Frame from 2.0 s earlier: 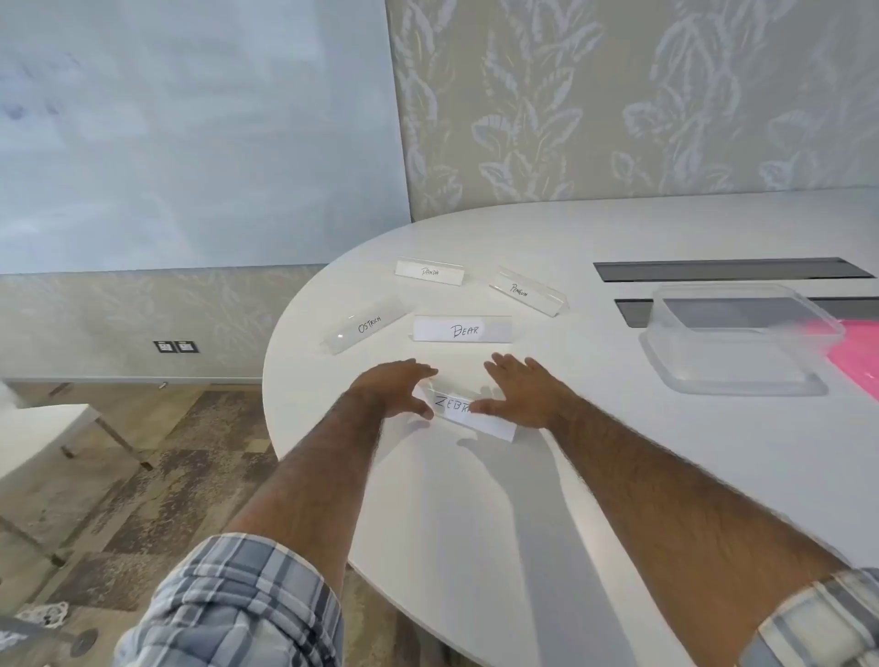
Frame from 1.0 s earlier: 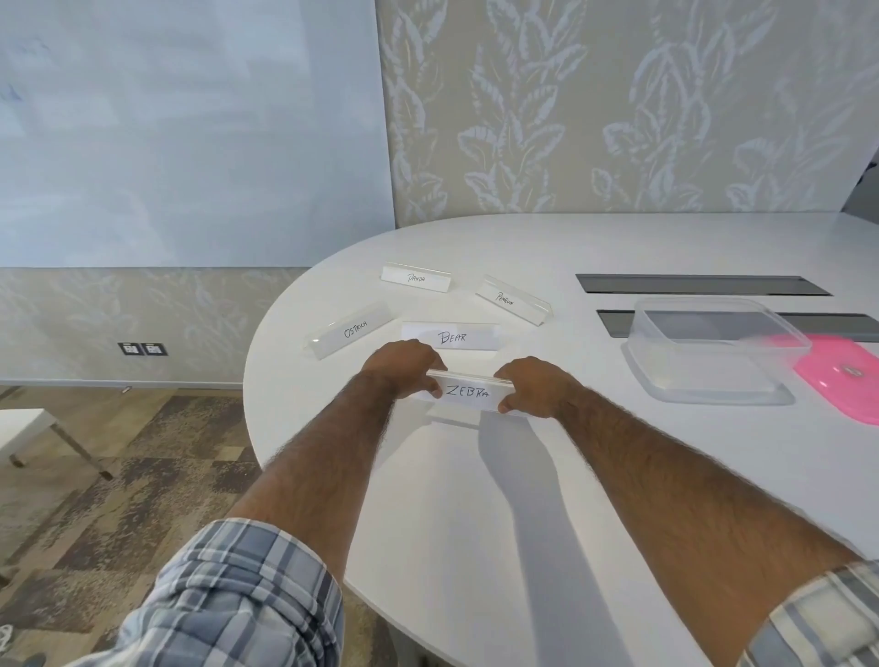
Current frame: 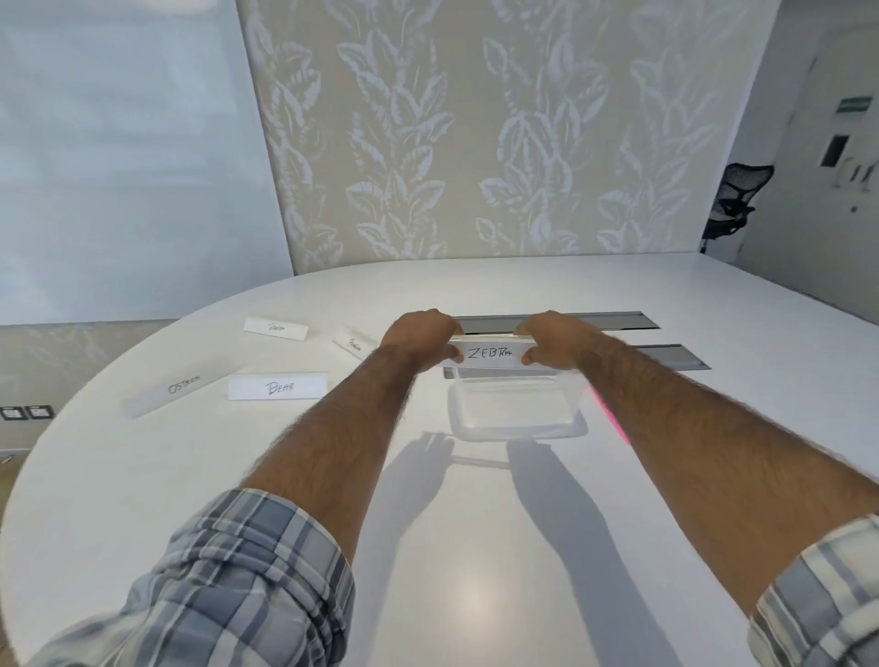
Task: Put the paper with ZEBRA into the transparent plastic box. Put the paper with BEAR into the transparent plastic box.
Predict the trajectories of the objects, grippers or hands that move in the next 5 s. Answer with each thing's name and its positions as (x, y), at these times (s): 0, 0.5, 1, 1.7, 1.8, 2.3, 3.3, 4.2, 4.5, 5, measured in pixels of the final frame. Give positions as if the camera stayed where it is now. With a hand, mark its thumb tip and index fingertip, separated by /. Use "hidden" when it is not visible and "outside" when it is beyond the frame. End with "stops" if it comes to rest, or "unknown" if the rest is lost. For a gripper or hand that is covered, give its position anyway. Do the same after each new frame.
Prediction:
ZEBRA paper name card: (490, 352) (518, 354) (509, 368) (511, 382) stops
left hand: (457, 357)/(461, 334) (486, 356)/(485, 335) (479, 366)/(478, 359) (479, 376)/(479, 367) (479, 376)/(482, 366) (483, 344)/(481, 343) (233, 357)/(232, 337) (251, 393)/(255, 376) stops
right hand: (525, 358)/(518, 328) (549, 362)/(541, 336) (540, 371)/(531, 350) (543, 378)/(535, 366) (543, 377)/(536, 366) (533, 359)/(532, 352) (313, 336)/(332, 326) (290, 378)/(305, 360) (297, 390)/(307, 372) (303, 388)/(307, 369)

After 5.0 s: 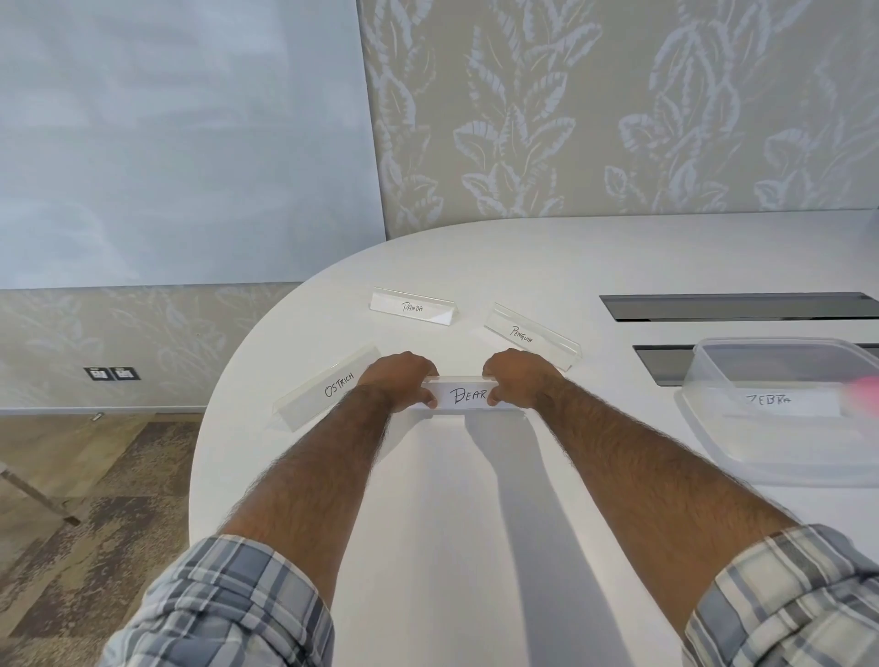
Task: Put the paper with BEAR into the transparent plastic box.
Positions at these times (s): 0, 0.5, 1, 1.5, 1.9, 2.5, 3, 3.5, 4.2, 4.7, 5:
BEAR paper name card: (464, 393) (506, 380) (678, 359) (839, 370) (852, 386) (829, 429) (834, 435) (840, 437) (841, 442) hidden hidden
left hand: (432, 403)/(431, 378) (474, 391)/(474, 363) (630, 372)/(623, 343) (787, 378)/(772, 342) (799, 387)/(782, 361) (770, 411)/(759, 400) (762, 430)/(746, 414) (759, 434)/(744, 416) (795, 350)/(760, 345) (662, 346)/(618, 299) (514, 361)/(473, 316)
right hand: (493, 398)/(489, 371) (543, 385)/(537, 355) (714, 367)/(702, 328) (872, 376)/(851, 339) outside/(862, 359) (857, 411)/(846, 400) (856, 428)/(843, 410) (862, 436)/(855, 419) (834, 351)/(829, 340) (721, 343)/(713, 278) (595, 349)/(591, 278)

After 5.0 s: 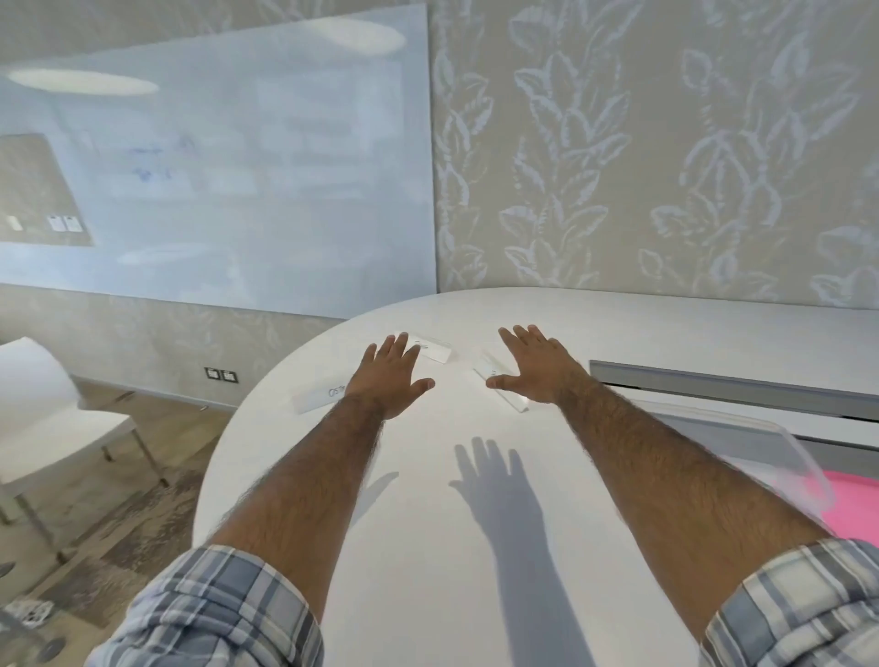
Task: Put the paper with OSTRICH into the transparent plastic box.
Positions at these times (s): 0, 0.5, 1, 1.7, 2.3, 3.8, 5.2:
OSTRICH paper name card: (327, 393) (327, 393) (327, 393) (337, 388) (341, 388) (647, 386) (708, 449)
left hand: (429, 377)/(413, 343) (310, 380)/(303, 358) (302, 374)/(297, 374) (319, 404)/(309, 394) (323, 397)/(319, 384) (613, 397)/(605, 373) (673, 447)/(671, 422)
right hand: (489, 378)/(506, 328) (375, 364)/(392, 326) (359, 361)/(364, 333) (358, 385)/(358, 368) (366, 380)/(364, 373) (689, 382)/(680, 366) (750, 451)/(747, 439)

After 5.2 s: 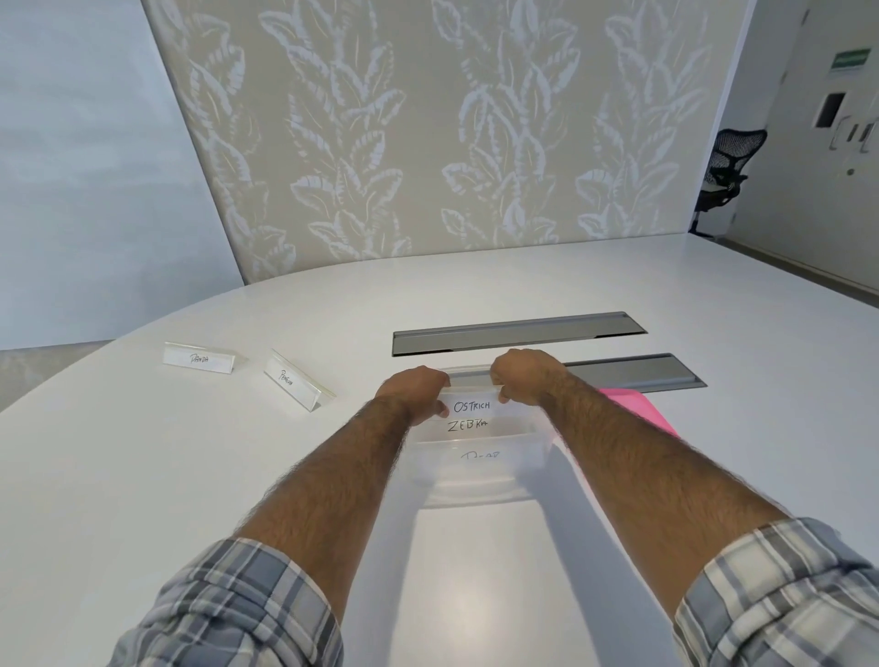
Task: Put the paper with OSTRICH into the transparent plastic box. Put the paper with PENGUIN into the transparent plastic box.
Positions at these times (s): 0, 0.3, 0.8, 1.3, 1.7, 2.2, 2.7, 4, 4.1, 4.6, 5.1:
PENGUIN paper name card: (291, 380) (291, 380) (291, 380) (291, 380) (291, 380) (291, 380) (291, 380) (291, 380) (291, 380) (293, 383) (299, 396)
left hand: (444, 411)/(444, 386) (443, 421)/(444, 396) (439, 425)/(440, 403) (440, 421)/(444, 396) (408, 376)/(415, 373) (280, 379)/(273, 345) (171, 376)/(165, 334) (248, 369)/(254, 338) (254, 372)/(260, 338) (257, 389)/(267, 351) (263, 399)/(274, 373)
right hand: (507, 397)/(505, 385) (507, 405)/(505, 393) (505, 411)/(504, 397) (506, 402)/(505, 395) (470, 384)/(484, 385) (339, 384)/(361, 360) (236, 382)/(266, 344) (281, 377)/(304, 362) (286, 383)/(308, 369) (308, 390)/(313, 382) (321, 386)/(315, 380)

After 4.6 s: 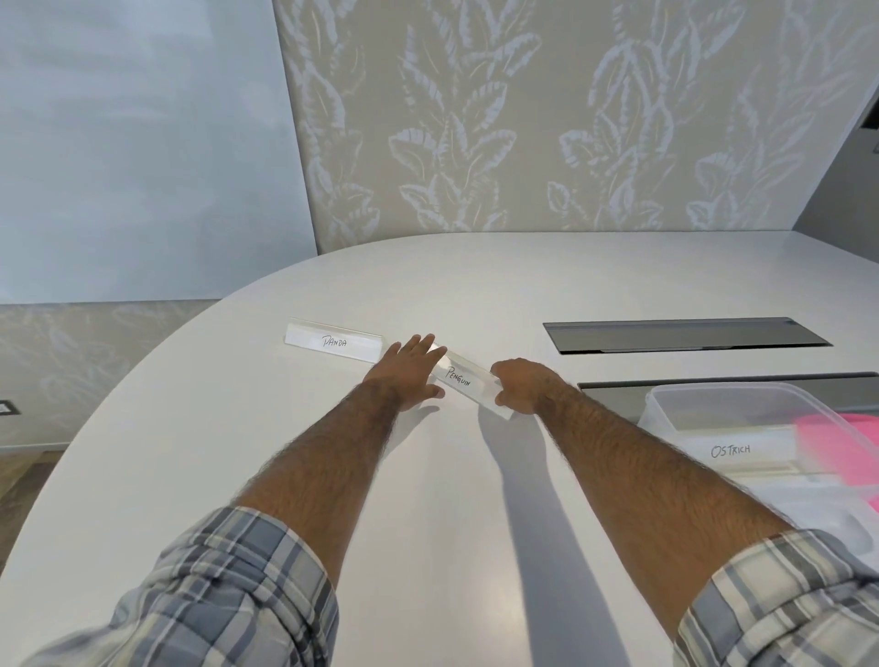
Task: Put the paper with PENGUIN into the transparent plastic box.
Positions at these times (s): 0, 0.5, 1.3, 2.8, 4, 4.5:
PENGUIN paper name card: (470, 382) (476, 399) (497, 398) (778, 455) (758, 494) (760, 499)
left hand: (440, 389)/(442, 343) (446, 402)/(447, 370) (467, 407)/(462, 375) (759, 459)/(733, 432) (725, 473)/(716, 472) (754, 453)/(727, 454)
right hand: (506, 396)/(503, 384) (525, 392)/(503, 382) (560, 385)/(536, 372) (861, 442)/(824, 425) (819, 465)/(805, 459) (822, 462)/(804, 445)

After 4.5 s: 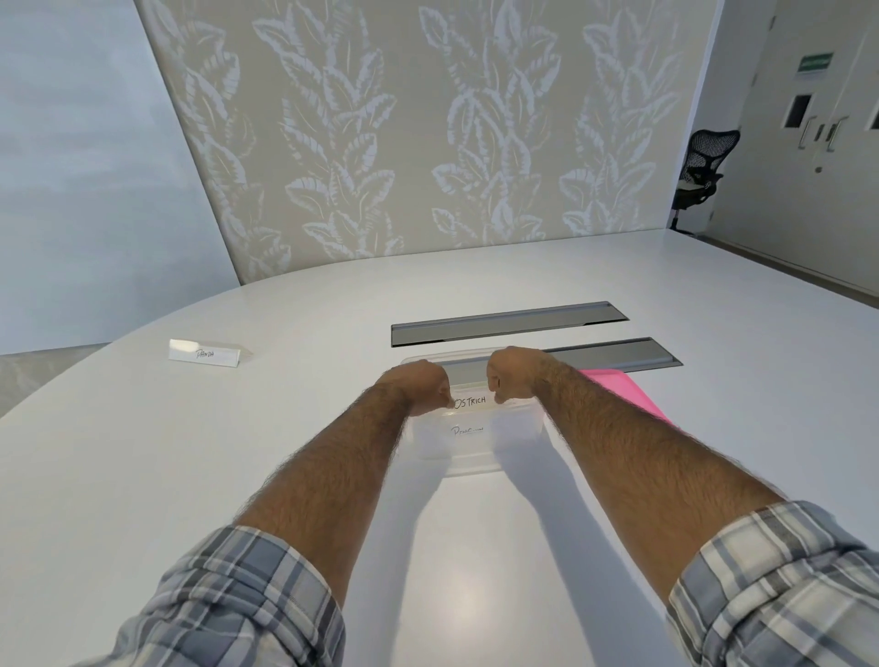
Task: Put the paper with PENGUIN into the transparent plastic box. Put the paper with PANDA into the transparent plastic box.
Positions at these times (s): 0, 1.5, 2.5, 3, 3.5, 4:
PANDA paper name card: (203, 353) (203, 353) (203, 353) (202, 365) (198, 380) (192, 370)
left hand: (448, 394)/(440, 399) (99, 360)/(103, 328) (167, 355)/(178, 330) (169, 368)/(179, 352) (154, 388)/(169, 372) (142, 380)/(159, 358)
right hand: (501, 396)/(498, 387) (173, 360)/(203, 320) (202, 359)/(227, 332) (221, 364)/(230, 350) (223, 374)/(225, 363) (222, 362)/(222, 348)

